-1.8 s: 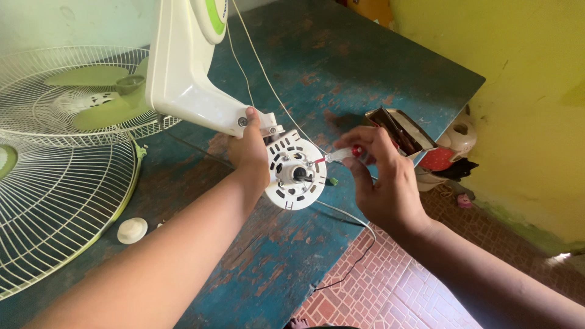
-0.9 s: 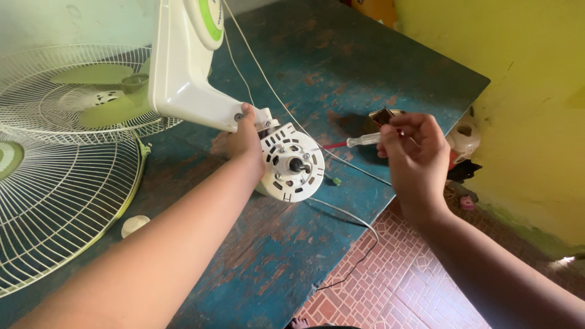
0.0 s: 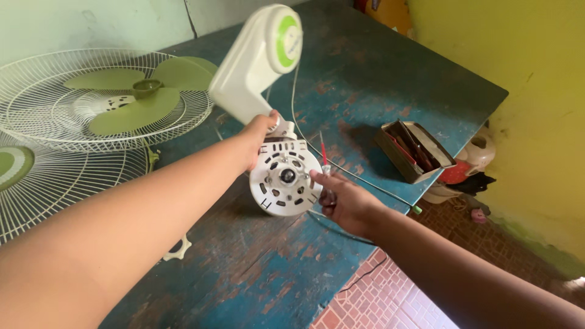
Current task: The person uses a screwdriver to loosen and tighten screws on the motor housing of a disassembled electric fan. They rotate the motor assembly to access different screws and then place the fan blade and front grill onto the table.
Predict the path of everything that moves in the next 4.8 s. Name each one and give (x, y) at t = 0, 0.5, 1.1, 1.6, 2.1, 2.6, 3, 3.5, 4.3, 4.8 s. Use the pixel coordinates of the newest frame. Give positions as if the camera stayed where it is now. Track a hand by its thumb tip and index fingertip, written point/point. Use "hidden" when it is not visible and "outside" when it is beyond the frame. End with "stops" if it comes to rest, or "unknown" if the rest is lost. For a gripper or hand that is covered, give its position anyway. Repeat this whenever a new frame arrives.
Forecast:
screwdriver with clear handle and red shaft: (326, 169) (313, 185) (310, 190) (311, 191) (328, 179) (317, 197) (309, 216) (310, 228) stops
white fan motor assembly with mounting arm: (282, 142) (292, 151) (297, 159) (296, 157) (292, 162) stops
left hand: (277, 113)/(288, 131) (302, 133)/(304, 152) (312, 147)/(309, 165) (309, 140)/(298, 167) (246, 108)/(252, 125) (220, 167)/(219, 168) (214, 198)/(211, 200) (193, 225)/(193, 222) (62, 265)/(75, 255) (58, 267)/(73, 256)
right hand: (316, 174)/(317, 177) (294, 190)/(304, 204) (286, 196)/(299, 210) (289, 198)/(300, 207) (329, 185)/(324, 187) (317, 198)/(318, 197) (309, 221)/(315, 214) (314, 199)/(323, 179) (213, 249)/(199, 225) (207, 244)/(196, 220)

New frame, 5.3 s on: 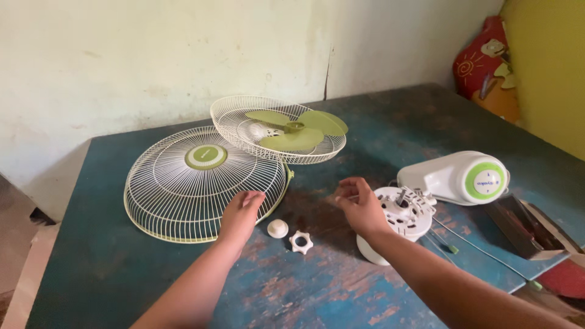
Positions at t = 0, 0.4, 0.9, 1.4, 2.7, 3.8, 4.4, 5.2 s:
white wire rear fan grille: (272, 132) (272, 132) (270, 132) (269, 132) (244, 105) (315, 104) (373, 128) (425, 188)
green three-blade fan propeller: (294, 128) (294, 128) (291, 127) (291, 129) (372, 126) (337, 144) stops
left hand: (260, 195)/(260, 197) (271, 154)/(269, 164) (274, 154)/(271, 159) (271, 158)/(273, 164) (255, 141)/(250, 150) (287, 145)/(285, 155) (325, 168)/(327, 176) (393, 271)/(393, 271)
right hand: (338, 198)/(343, 182) (321, 169)/(322, 161) (316, 144)/(314, 146) (308, 146)/(307, 147) (377, 144)/(376, 144) (414, 125)/(389, 140) (479, 178)/(469, 180) (566, 239)/(549, 236)

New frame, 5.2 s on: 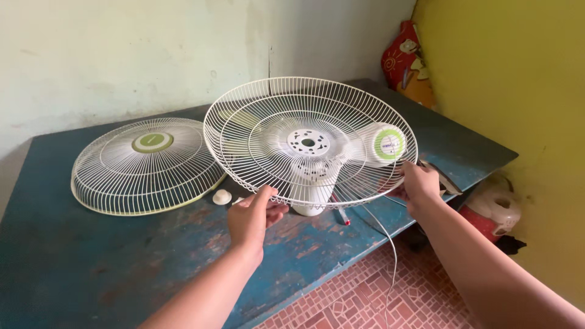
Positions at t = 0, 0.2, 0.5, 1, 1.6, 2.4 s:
white wire rear fan grille: (308, 143) (308, 146) (308, 153) (311, 160) (310, 158) (310, 155)
left hand: (272, 190)/(278, 196) (272, 196)/(278, 201) (272, 202)/(277, 208) (278, 204)/(282, 213) (264, 208)/(269, 222) (283, 157)/(276, 141)
right hand: (402, 169)/(395, 169) (404, 172)/(397, 173) (402, 177)/(396, 180) (400, 179)/(393, 182) (394, 183)/(395, 172) (376, 201)/(387, 184)

